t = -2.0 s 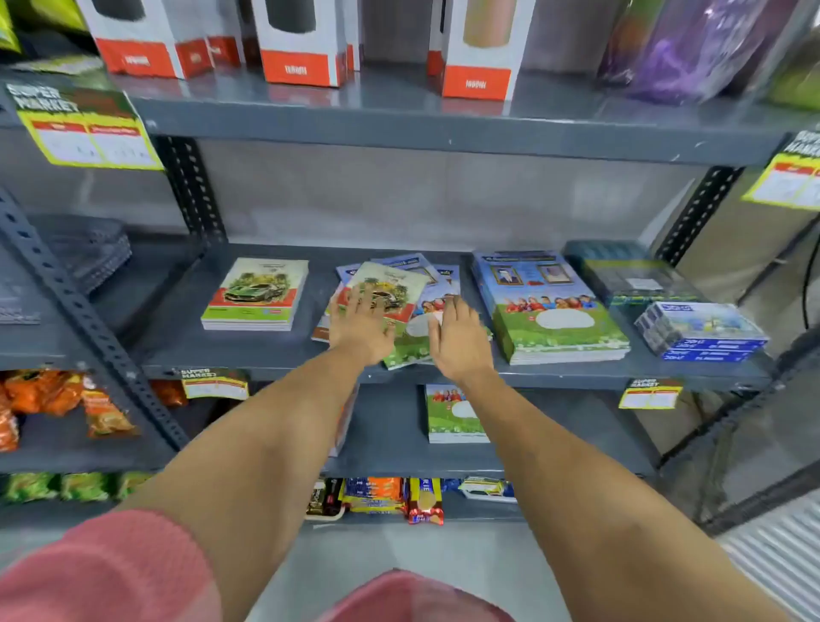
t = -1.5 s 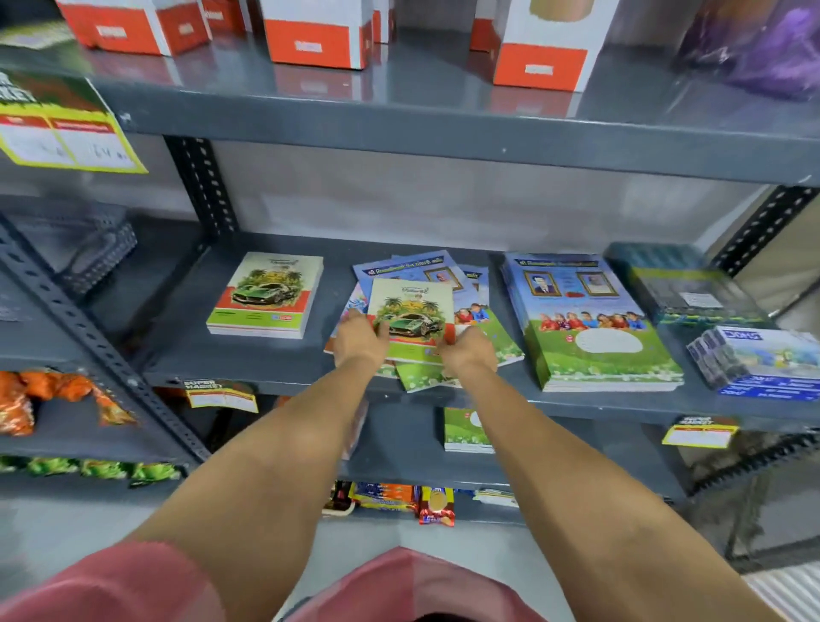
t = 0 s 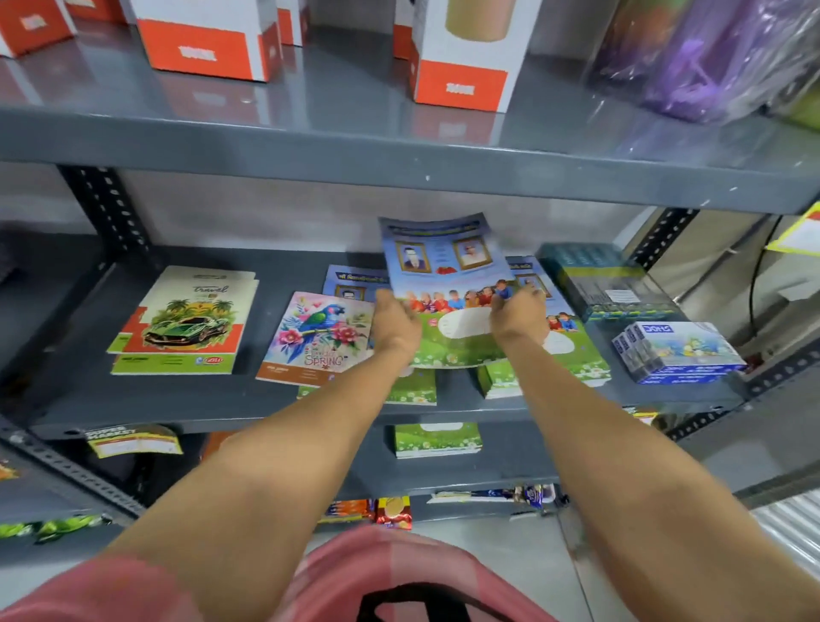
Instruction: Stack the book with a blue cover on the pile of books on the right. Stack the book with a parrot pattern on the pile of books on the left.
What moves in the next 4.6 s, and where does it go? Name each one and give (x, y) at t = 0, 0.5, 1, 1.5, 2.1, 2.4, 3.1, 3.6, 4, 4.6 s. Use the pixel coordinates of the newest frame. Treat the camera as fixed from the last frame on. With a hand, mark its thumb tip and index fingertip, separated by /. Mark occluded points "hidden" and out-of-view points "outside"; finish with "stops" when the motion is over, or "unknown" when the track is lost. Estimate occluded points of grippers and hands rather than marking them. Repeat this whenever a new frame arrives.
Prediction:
blue and green notebook: (451, 290) (525, 329) (529, 333) (529, 333) (529, 333) (529, 333) hidden hidden hidden hidden
blue and green notebook: (364, 292) (364, 292) (364, 292) (364, 292) (366, 332) (374, 331) (528, 328) (530, 332) (540, 332) (541, 332)
parrot-cover notebook: (318, 337) (318, 337) (320, 330) (189, 334) stops
pile of large blue notebooks: (561, 331) (561, 331) (561, 331) (561, 331) (561, 331) (561, 331) (561, 331) (530, 336) (538, 337) (540, 340)
left hand: (403, 307)/(401, 304) (401, 326)/(378, 317) (288, 355)/(273, 326) (143, 364)/(128, 337) (333, 355)/(312, 361) (335, 348)/(330, 361) (494, 354)/(478, 359) (474, 301)/(455, 324) (506, 302)/(483, 319) (549, 415)/(490, 327)
right hand: (501, 295)/(524, 295) (533, 313)/(553, 319) (342, 342)/(354, 354) (218, 355)/(232, 343) (368, 363)/(411, 346) (375, 366)/(420, 358) (542, 352)/(583, 340) (608, 313)/(605, 343) (595, 308)/(583, 326) (580, 412)/(589, 307)

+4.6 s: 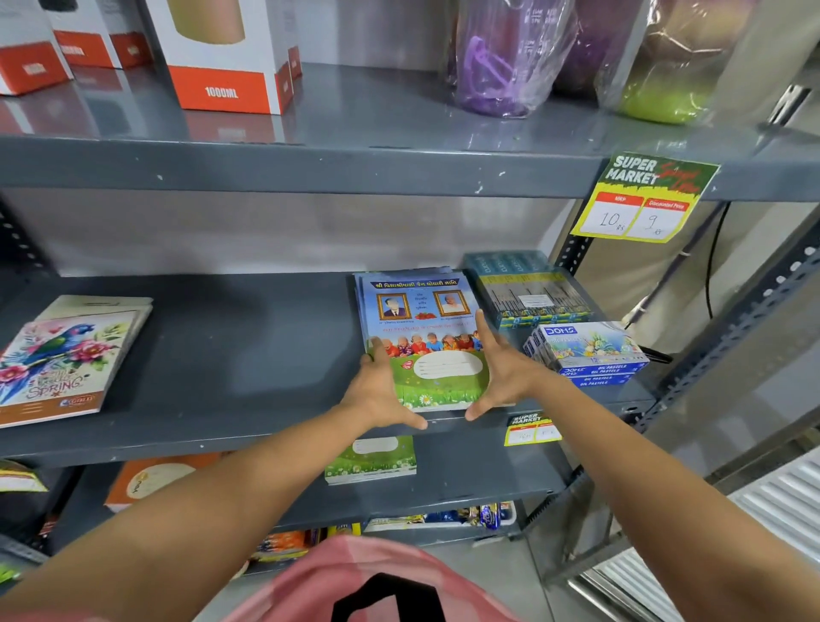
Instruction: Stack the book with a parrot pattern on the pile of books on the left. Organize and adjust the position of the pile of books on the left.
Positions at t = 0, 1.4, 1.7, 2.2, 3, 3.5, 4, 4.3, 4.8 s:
parrot-cover notebook: (59, 364) (59, 364) (59, 364) (59, 364) (62, 363) (36, 361) (56, 342) (42, 338) (50, 341)
pile of small notebooks: (85, 314) (85, 314) (85, 314) (85, 314) (90, 322) (76, 334) (83, 356) (70, 353) (71, 357)
left hand: (432, 426)/(380, 338) (420, 419)/(369, 351) (412, 416)/(368, 356) (332, 369)/(294, 313) (17, 347)/outside (10, 362)/(19, 356) (14, 406)/(4, 344) (18, 371)/outside outside/(17, 353)
right hand: (465, 420)/(476, 311) (470, 412)/(487, 333) (471, 409)/(492, 335) (414, 341)/(440, 301) (97, 332)/(131, 340) (26, 341)/(78, 346) (57, 400)/(81, 345) (41, 384)/(93, 336) (73, 339)/(109, 339)

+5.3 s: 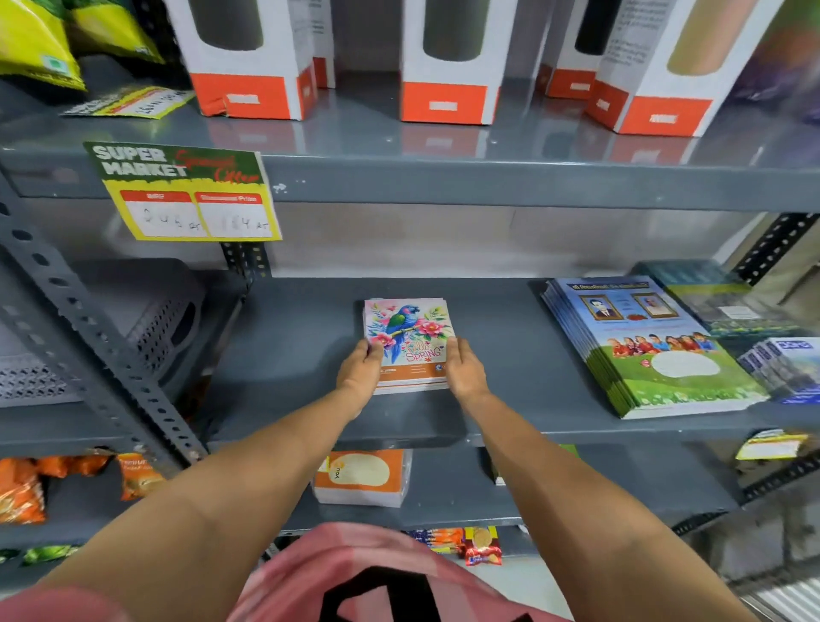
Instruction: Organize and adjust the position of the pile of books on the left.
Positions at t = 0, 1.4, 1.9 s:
blue and green notebook: (655, 341) (659, 340) (637, 340)
parrot-cover notebook: (409, 340) (456, 340) (456, 340)
pile of small notebooks: (409, 354) (457, 354) (457, 354)
left hand: (382, 340)/(384, 347) (640, 332)/(595, 329) (604, 346)/(579, 329)
right hand: (456, 337)/(453, 342) (708, 342)/(708, 347) (688, 347)/(685, 354)

